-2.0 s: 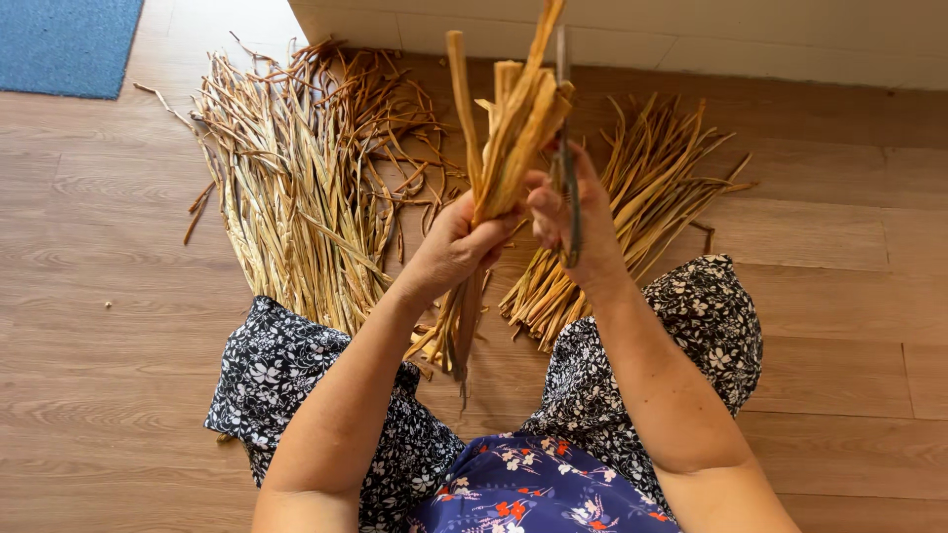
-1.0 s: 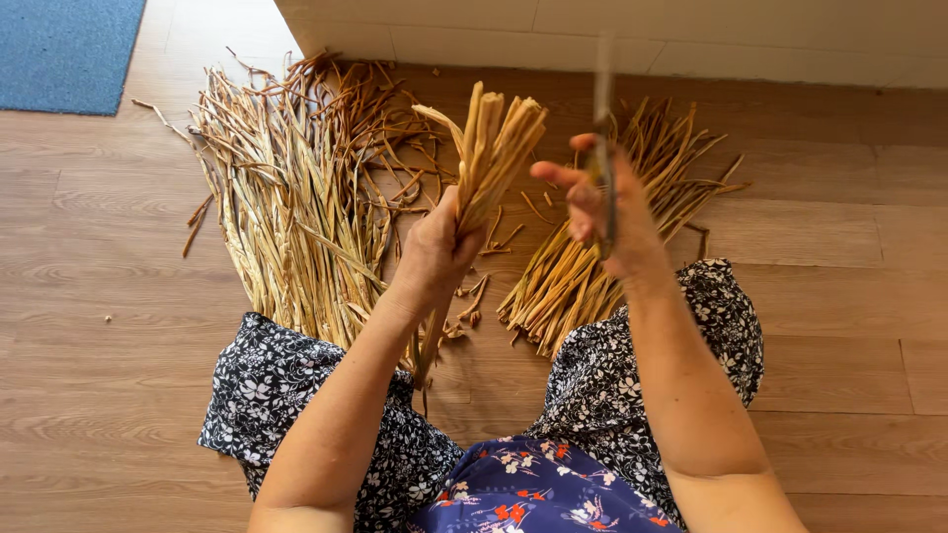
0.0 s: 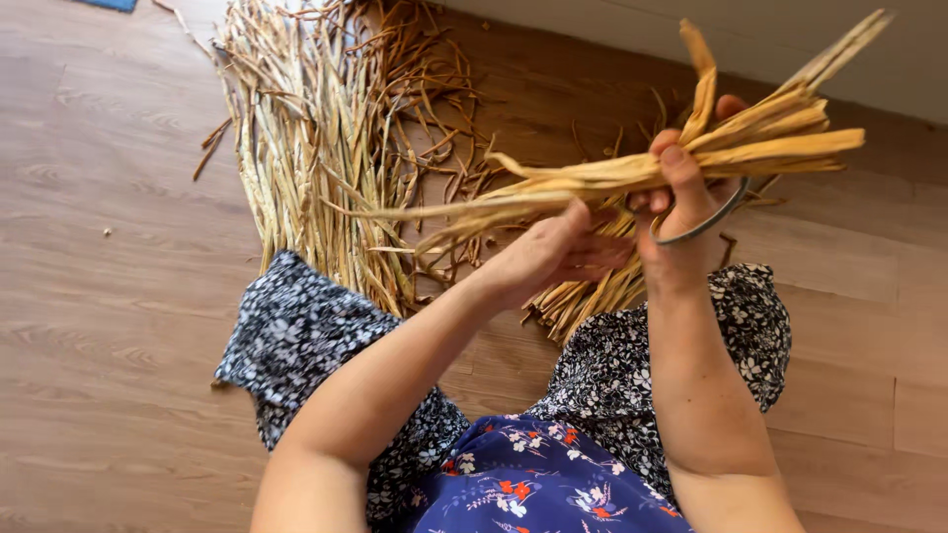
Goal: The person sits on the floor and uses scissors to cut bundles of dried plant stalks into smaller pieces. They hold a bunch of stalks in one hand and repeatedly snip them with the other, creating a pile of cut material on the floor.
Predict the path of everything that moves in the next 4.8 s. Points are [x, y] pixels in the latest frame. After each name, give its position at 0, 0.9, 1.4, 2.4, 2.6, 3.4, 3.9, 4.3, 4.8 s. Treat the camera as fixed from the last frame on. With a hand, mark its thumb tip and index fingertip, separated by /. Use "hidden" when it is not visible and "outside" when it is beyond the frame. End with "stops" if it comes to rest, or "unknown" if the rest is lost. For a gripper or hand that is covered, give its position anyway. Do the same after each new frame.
metal scissors: [711, 204] [775, 195] [614, 190] [567, 200] [557, 191] [559, 186] [555, 178] [601, 199] [571, 198]
bundle of dried stalks: [615, 178] [417, 148] [424, 132] [430, 145] [435, 146] [431, 144] [437, 145] [419, 150] [425, 166]
left hand: [582, 194]/[622, 219] [382, 59]/[403, 41] [460, 119]/[462, 136] [473, 140]/[477, 139] [478, 144]/[484, 134] [478, 141]/[479, 133] [483, 148]/[487, 141] [470, 146]/[471, 137] [471, 171]/[459, 148]
right hand: [671, 154]/[723, 103] [776, 163]/[772, 161] [595, 226]/[594, 157] [546, 234]/[550, 180] [541, 239]/[557, 172] [540, 239]/[560, 172] [538, 232]/[563, 167] [576, 218]/[576, 175] [551, 200]/[549, 161]

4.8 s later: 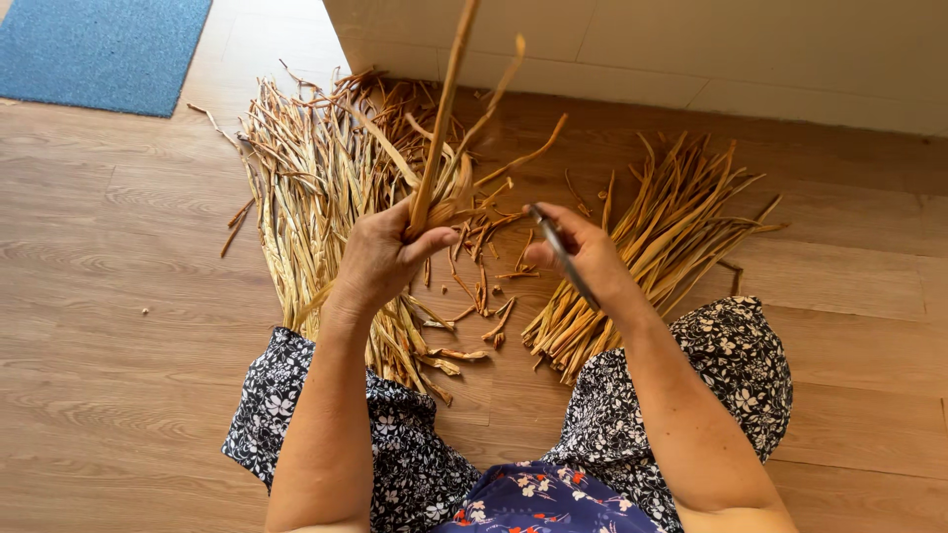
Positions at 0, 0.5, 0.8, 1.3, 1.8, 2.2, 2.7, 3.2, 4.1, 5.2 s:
metal scissors: [554, 243] [548, 232] [538, 226] [571, 215] [576, 206] [564, 216] [566, 215] [507, 234] [491, 254] [515, 262]
bundle of dried stalks: [410, 230] [404, 232] [410, 235] [349, 220] [360, 225] [362, 230] [338, 228] [314, 230] [359, 232] [400, 243]
left hand: [450, 231]/[442, 209] [437, 224]/[439, 227] [445, 227]/[450, 226] [357, 188]/[374, 204] [377, 203]/[393, 210] [374, 216]/[391, 222] [309, 203]/[361, 221] [258, 206]/[335, 207] [359, 218]/[404, 222] [410, 234]/[437, 228]
right hand: [533, 248]/[531, 209] [540, 256]/[526, 221] [527, 253]/[518, 223] [561, 237]/[547, 207] [564, 231]/[546, 208] [563, 243]/[539, 212] [568, 231]/[539, 217] [516, 243]/[486, 237] [493, 284]/[472, 263] [506, 280]/[485, 256]

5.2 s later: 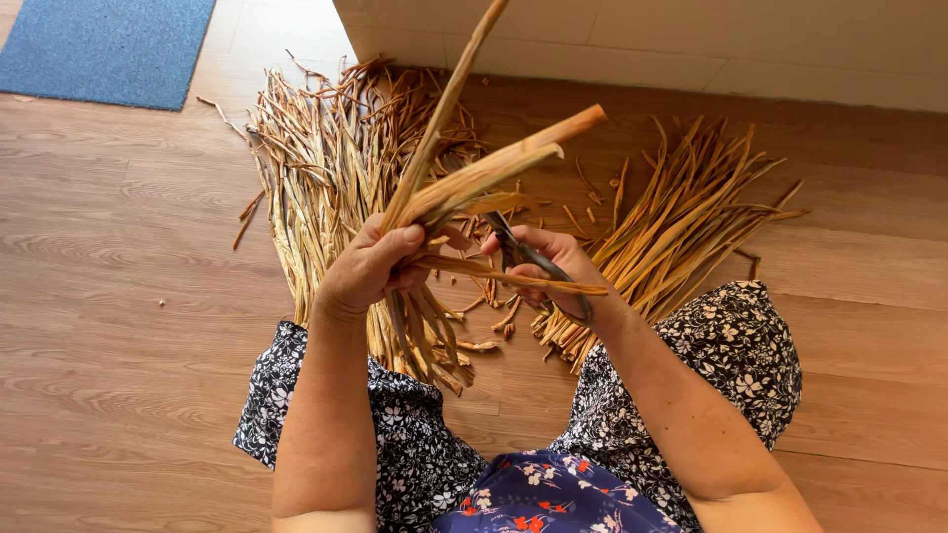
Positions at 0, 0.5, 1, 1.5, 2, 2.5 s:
metal scissors: [521, 255] [496, 267] [536, 212] [626, 169] [636, 166] [489, 225]
bundle of dried stalks: [404, 237] [362, 244] [373, 250] [397, 275] [395, 252] [425, 215]
left hand: [413, 228]/[441, 220] [337, 233]/[396, 249] [361, 249]/[400, 236] [405, 285]/[440, 271] [412, 250]/[426, 265] [392, 148]/[427, 136]
right hand: [511, 273]/[491, 249] [499, 276]/[474, 270] [526, 230]/[523, 234] [625, 193]/[601, 164] [628, 178]/[611, 169] [460, 278]/[473, 208]

